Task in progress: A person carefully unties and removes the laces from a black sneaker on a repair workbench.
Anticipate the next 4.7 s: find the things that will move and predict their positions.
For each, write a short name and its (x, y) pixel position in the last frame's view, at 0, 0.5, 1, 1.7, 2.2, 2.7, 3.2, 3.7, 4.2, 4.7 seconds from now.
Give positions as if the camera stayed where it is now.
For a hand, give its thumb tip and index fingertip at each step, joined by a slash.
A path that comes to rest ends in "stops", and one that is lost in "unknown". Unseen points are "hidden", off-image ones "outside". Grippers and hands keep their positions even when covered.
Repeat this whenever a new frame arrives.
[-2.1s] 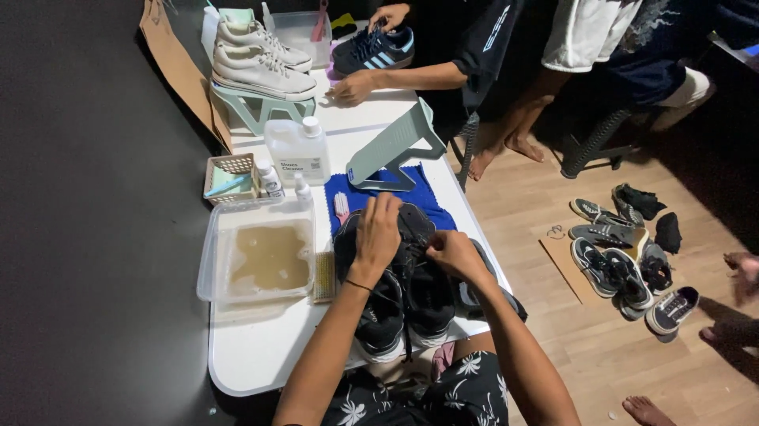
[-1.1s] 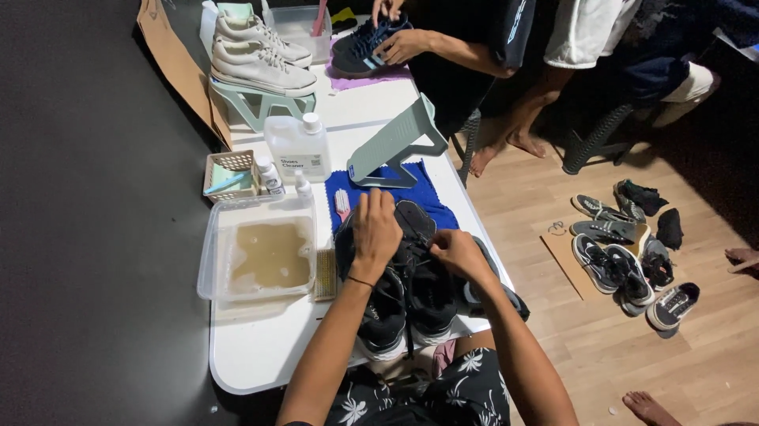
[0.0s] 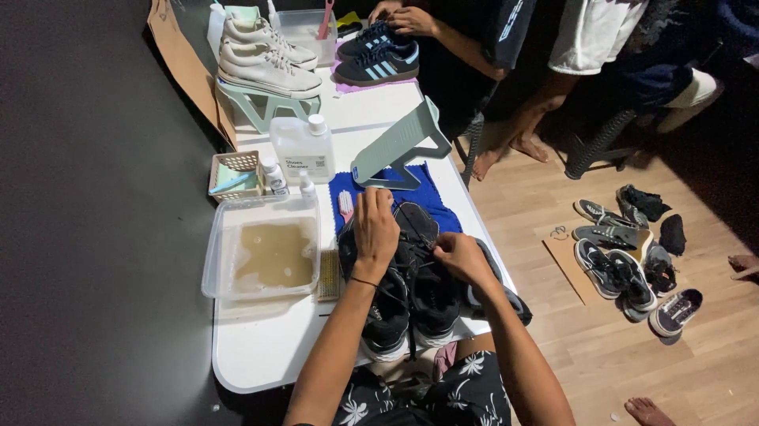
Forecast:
black shoelace: (414, 245) (424, 254) (418, 243) (424, 256) (424, 254) (415, 248) (394, 228) (372, 239) (338, 315) (399, 286)
left hand: (388, 201)/(389, 207) (421, 251)/(423, 240) (402, 213)/(402, 219) (420, 248)/(420, 246) (421, 242)/(418, 245) (396, 217)/(401, 213) (369, 192)/(371, 195) (340, 240)/(333, 243) (265, 411)/outside outside
right hand: (431, 251)/(432, 247) (431, 253)/(430, 249) (432, 253)/(432, 249) (431, 254)/(433, 249) (431, 254)/(430, 250) (435, 254)/(433, 250) (428, 255)/(422, 243) (425, 246)/(421, 242) (421, 241)/(417, 240) (425, 229)/(430, 236)

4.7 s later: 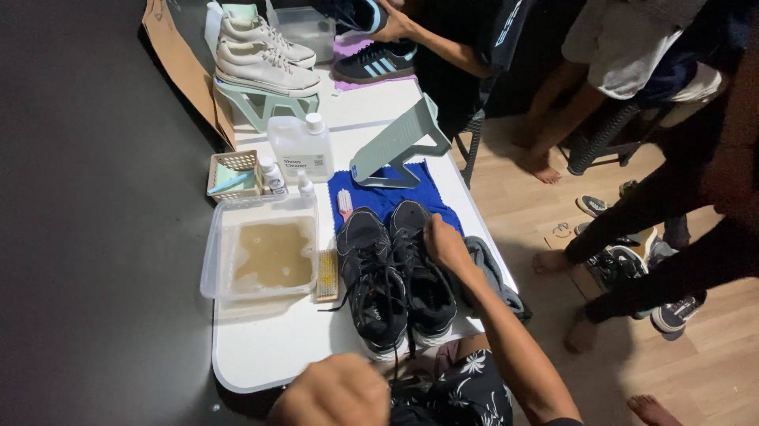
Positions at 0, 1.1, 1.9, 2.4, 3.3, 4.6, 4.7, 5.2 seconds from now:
black shoelace: (400, 284) (412, 241) stops
left hand: outside (407, 233)/(410, 232) stops
right hand: (426, 226)/(431, 234) (419, 234)/(416, 231) (431, 225)/(429, 227) (430, 229)/(424, 213) (423, 232)/(412, 218) (420, 233)/(417, 231) (431, 223)/(429, 222) (419, 240)/(406, 228)

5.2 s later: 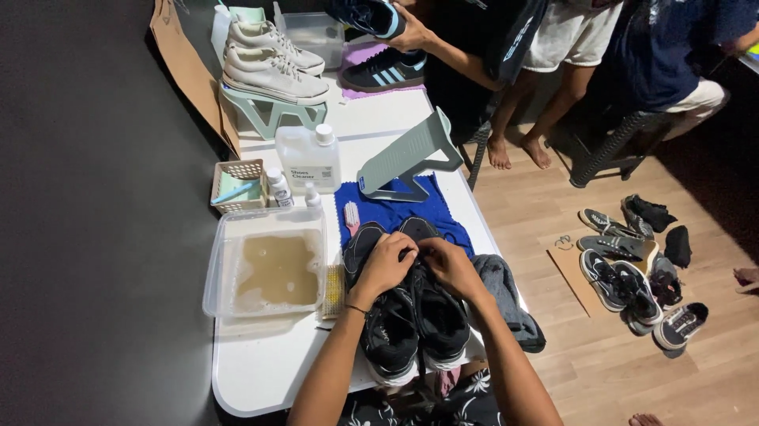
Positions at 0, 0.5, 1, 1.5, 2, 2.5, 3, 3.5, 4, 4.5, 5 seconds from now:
black shoelace: (422, 254) (433, 255) (420, 253) (426, 256) (428, 253) (425, 257) (433, 259) (421, 257) (424, 258) (430, 255) (444, 245)
right hand: (427, 257)/(414, 244) (454, 237)/(452, 236) (425, 264)/(414, 246) (430, 253)/(431, 253) (442, 249)/(428, 239) (430, 253)/(426, 250) (442, 254)/(445, 251) (426, 262)/(419, 253) (428, 256)/(428, 255) (440, 247)/(440, 248) (459, 239)/(454, 232)

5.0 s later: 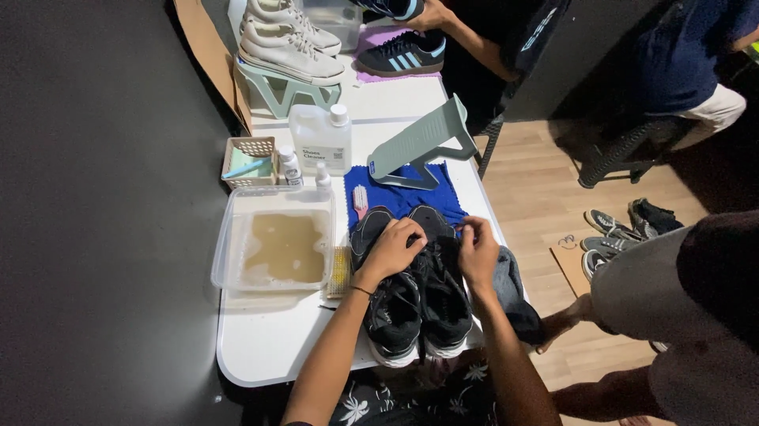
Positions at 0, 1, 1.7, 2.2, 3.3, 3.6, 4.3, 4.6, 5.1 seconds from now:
black shoelace: (453, 232) (445, 243) (443, 233) (422, 236) (423, 238) (446, 229) (439, 238) (425, 241) (428, 240)
right hand: (468, 227)/(463, 220) (453, 247)/(455, 242) (449, 231)/(453, 223) (424, 240)/(426, 240) (424, 239)/(424, 234) (463, 221)/(462, 211) (443, 239)/(440, 228) (425, 244)/(423, 241) (429, 237)/(429, 240)

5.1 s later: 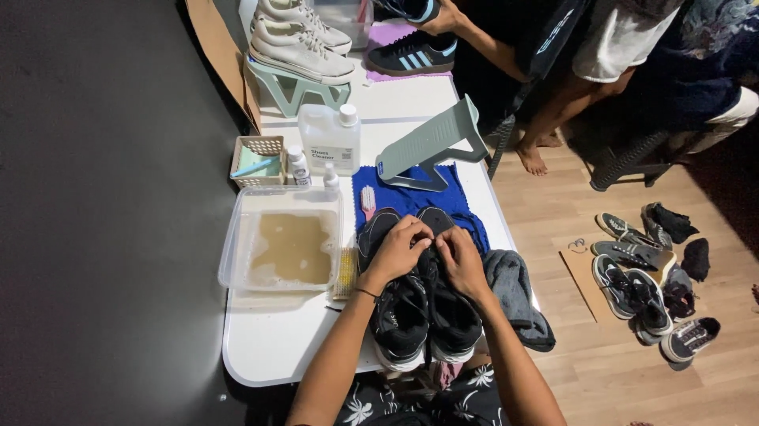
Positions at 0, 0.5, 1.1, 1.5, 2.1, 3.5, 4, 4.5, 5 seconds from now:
black shoelace: (436, 243) (452, 240) (468, 244) (447, 248) (448, 252) (458, 260) (462, 264) (470, 253) (453, 257)
right hand: (438, 240)/(438, 243) (468, 236)/(462, 224) (498, 238)/(498, 228) (454, 253)/(447, 245) (450, 255)/(449, 250) (479, 248)/(474, 258) (469, 270)/(465, 274) (487, 253)/(482, 253) (441, 281)/(441, 278)

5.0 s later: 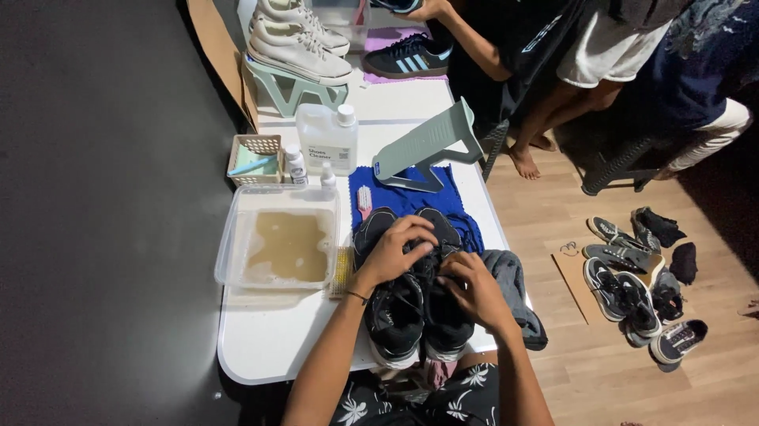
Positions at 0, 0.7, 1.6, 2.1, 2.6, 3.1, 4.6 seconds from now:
black shoelace: (451, 256) (486, 246) (466, 244) (455, 249) (452, 247) (450, 246) (459, 250)
left hand: (431, 248)/(433, 245) (439, 271)/(433, 269) (439, 264)/(434, 262) (438, 264)/(443, 239) (436, 251)/(436, 255) (428, 240)/(425, 252) (449, 275)/(442, 271)
right hand: (439, 280)/(439, 276) (526, 244)/(543, 237) (455, 271)/(450, 267) (447, 277)/(451, 270) stops

